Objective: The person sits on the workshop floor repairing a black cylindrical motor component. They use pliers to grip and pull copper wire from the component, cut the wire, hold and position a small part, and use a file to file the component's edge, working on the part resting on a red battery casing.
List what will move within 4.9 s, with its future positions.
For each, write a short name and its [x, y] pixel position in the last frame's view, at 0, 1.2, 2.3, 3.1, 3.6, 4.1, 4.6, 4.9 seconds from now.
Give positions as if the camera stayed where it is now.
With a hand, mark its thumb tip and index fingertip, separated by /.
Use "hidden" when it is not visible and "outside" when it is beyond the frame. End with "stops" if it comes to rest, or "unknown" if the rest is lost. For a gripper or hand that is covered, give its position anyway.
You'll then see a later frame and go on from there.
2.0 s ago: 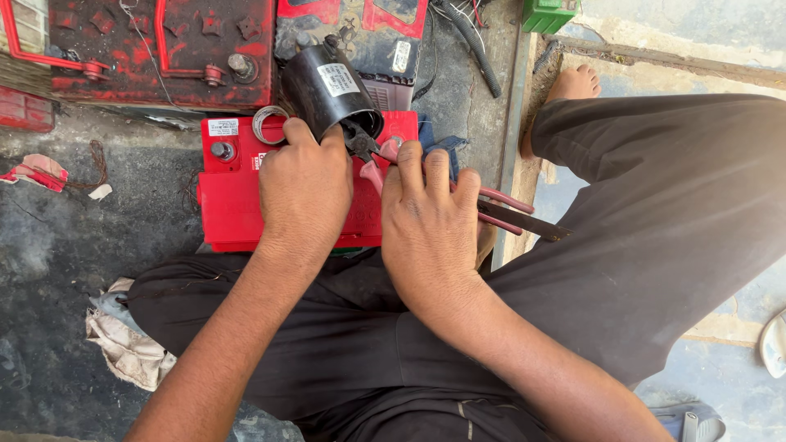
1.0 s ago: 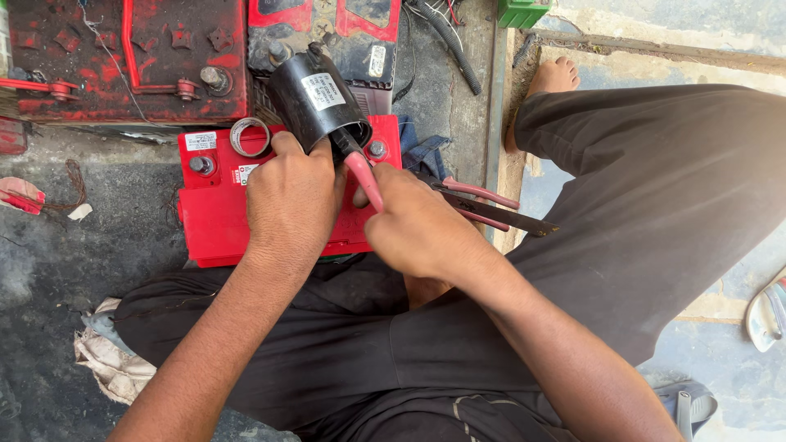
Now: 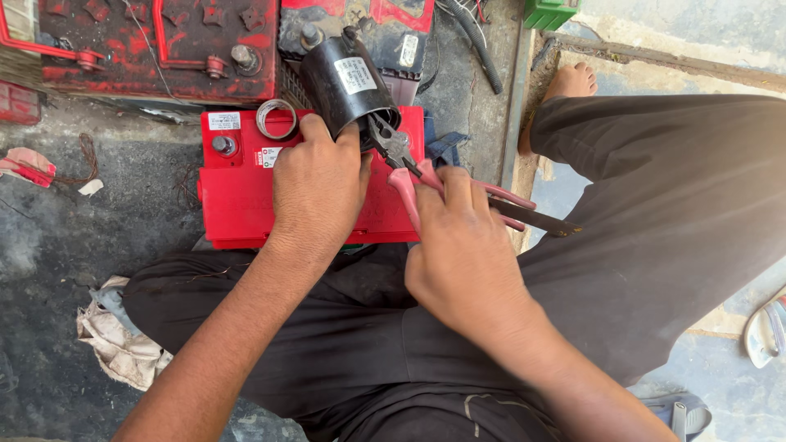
black cylindrical motor housing: [348, 86] [322, 86] [318, 88] [304, 92] [305, 85] [317, 92] [359, 111] [337, 247]
pink-handled pliers: [408, 172] [362, 163] [361, 177] [355, 182] [400, 322] [418, 313] stops
left hand: [367, 159]/[344, 135] [331, 142]/[326, 132] [323, 154]/[319, 132] [314, 173]/[307, 121] [346, 179]/[334, 131] [330, 210]/[354, 165] [350, 139]/[382, 68] [341, 301]/[297, 171]
right hand: [423, 236]/[414, 180] [370, 224]/[359, 192] [385, 213]/[334, 177] [379, 225]/[344, 188] [417, 368]/[400, 321] [329, 133]/[355, 153] [356, 98]/[377, 129] [372, 205]/[387, 219]

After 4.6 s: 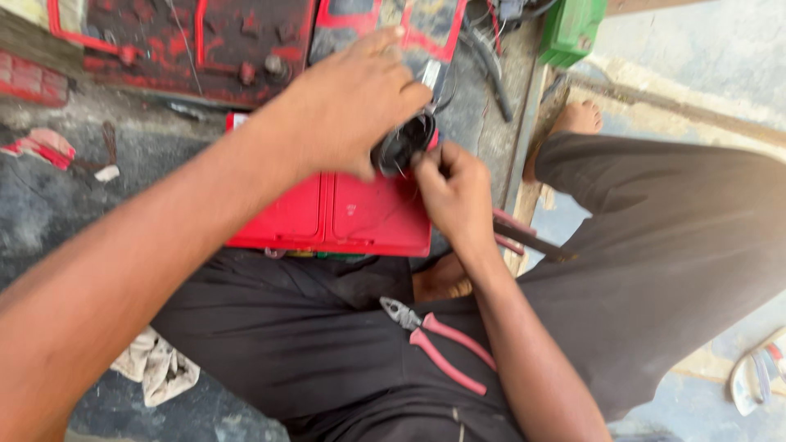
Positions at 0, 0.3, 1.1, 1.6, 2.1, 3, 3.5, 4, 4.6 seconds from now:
black cylindrical motor housing: [395, 133] [369, 258] [326, 350] [328, 355] [334, 353] [334, 360] [288, 373] [174, 359] [174, 359]
length of copper wire: [273, 267] [273, 267] [273, 267] [273, 267] [273, 267] [311, 271] [333, 272] [330, 281] [317, 270]
left hand: [385, 158]/[424, 96] [369, 310]/[344, 184] [358, 369]/[307, 318] [357, 396]/[312, 322] [362, 391]/[319, 324] [362, 388]/[323, 328] [324, 401]/[284, 342] [262, 337]/[240, 295] [234, 280]/[249, 274]
right hand: [399, 121]/[414, 151] [404, 221]/[417, 237] [346, 328]/[342, 314] [339, 330]/[342, 322] [351, 348]/[350, 333] [450, 291]/[443, 269] [398, 270]/[394, 264] [361, 279]/[355, 272] [332, 280]/[331, 253]

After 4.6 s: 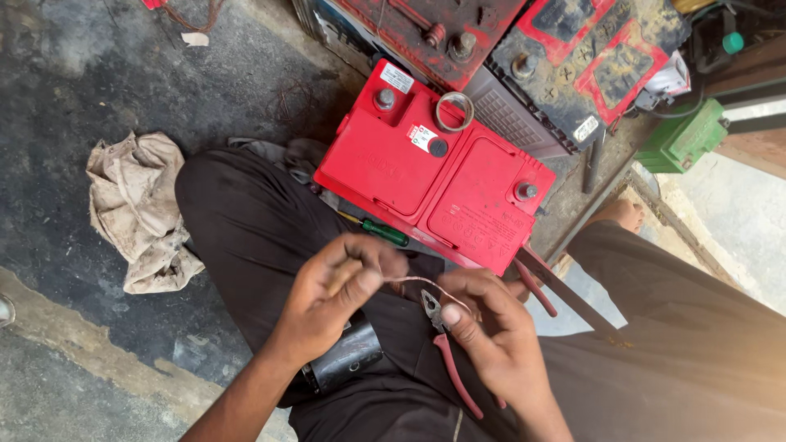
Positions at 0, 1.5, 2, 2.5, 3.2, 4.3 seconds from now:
pink-handled pliers: [447, 344] [477, 282] [472, 267] [469, 262] [470, 265] [439, 282]
length of copper wire: [399, 279] [305, 240] [300, 224] [301, 216] [314, 213] [217, 183]
left hand: [372, 274]/[379, 271] [437, 265]/[429, 264] [440, 253]/[440, 245] [433, 248]/[436, 242] [446, 242]/[438, 236] [147, 219]/[135, 215]
right hand: [447, 311]/[449, 282] [506, 358]/[477, 293] [488, 338]/[464, 280] [484, 329]/[468, 268] [489, 326]/[465, 277] [441, 335]/[440, 283]

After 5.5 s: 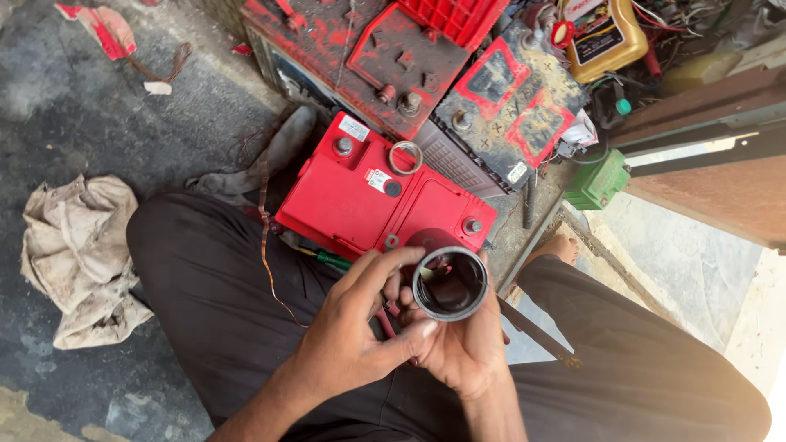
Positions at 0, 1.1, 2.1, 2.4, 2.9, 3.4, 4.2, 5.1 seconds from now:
black cylindrical motor housing: [445, 277] [436, 215] [438, 237] [440, 239] [436, 239] [429, 238] [439, 244] [439, 244]
length of copper wire: [264, 252] [280, 168] [332, 220] [336, 224] [329, 222] [316, 229] [181, 245] [158, 253]
flat dark metal file blade: [538, 334] [538, 334] hidden hidden hidden hidden hidden [522, 241]
left hand: [423, 327]/[417, 252] [428, 275]/[427, 176] [481, 296]/[460, 256] [468, 288]/[461, 261] [460, 286]/[459, 260] [447, 283]/[449, 257] [290, 247]/[295, 229] [287, 306]/[302, 243]
right hand: [487, 257]/[419, 269] [455, 278]/[423, 280] [478, 279]/[485, 256] [475, 275]/[480, 261] [473, 276]/[479, 255] [471, 274]/[478, 243] [536, 289]/[536, 276] [549, 262]/[594, 229]

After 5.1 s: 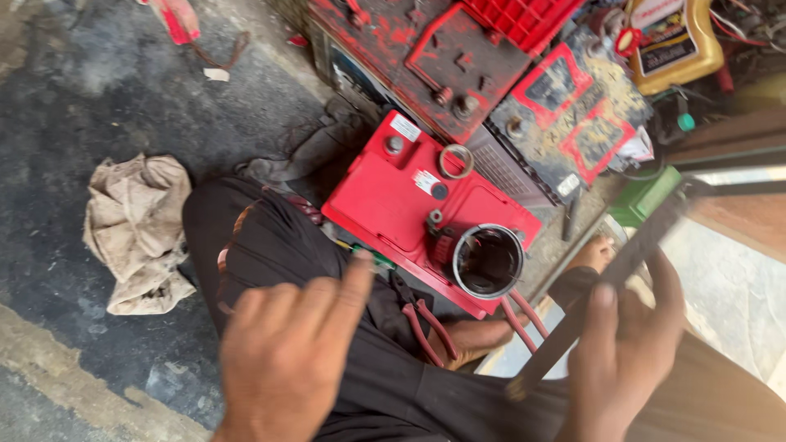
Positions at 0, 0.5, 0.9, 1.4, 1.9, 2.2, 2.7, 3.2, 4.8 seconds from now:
pink-handled pliers: [523, 319] [523, 319] [513, 295] [626, 349] [528, 366] [525, 373] [526, 371] [521, 363] [510, 358]
length of copper wire: [226, 252] [254, 251] [260, 258] [286, 259] [284, 280] [286, 283] [282, 269] [286, 260] [281, 250]
flat dark metal file blade: [608, 285] [582, 316] [589, 265] [563, 328] stops
left hand: [339, 312]/[360, 253] [337, 321]/[371, 277] [371, 332]/[391, 305] [408, 345]/[420, 311] [406, 381]/[435, 339] [403, 390]/[430, 355] [387, 368]/[427, 342] [395, 370]/[416, 340] [377, 367]/[420, 340]
right hand: [605, 292]/[657, 262] [531, 308]/[547, 296] [517, 303]/[525, 301] [615, 364]/[632, 330] [535, 364]/[547, 361] [529, 380]/[544, 365] [525, 389]/[536, 362] [521, 375]/[534, 359] [528, 374]/[529, 358]

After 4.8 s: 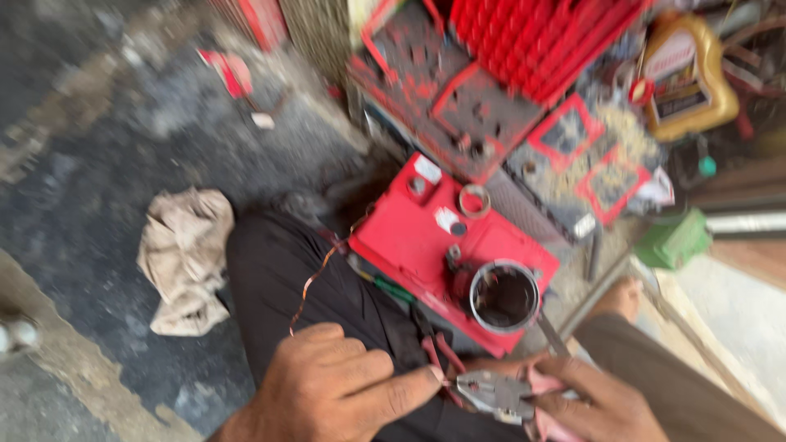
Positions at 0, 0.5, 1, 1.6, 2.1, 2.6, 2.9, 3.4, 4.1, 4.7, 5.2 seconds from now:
pink-handled pliers: [526, 400] hidden hidden [558, 308] stops
length of copper wire: [309, 282] hidden hidden [266, 270] [287, 270] [341, 287] [348, 290] [355, 295] [356, 301] [354, 307] [366, 317]
flat dark metal file blade: [553, 338] hidden hidden hidden hidden [470, 310] [486, 294] [489, 300] [526, 299] [483, 307] [524, 319]

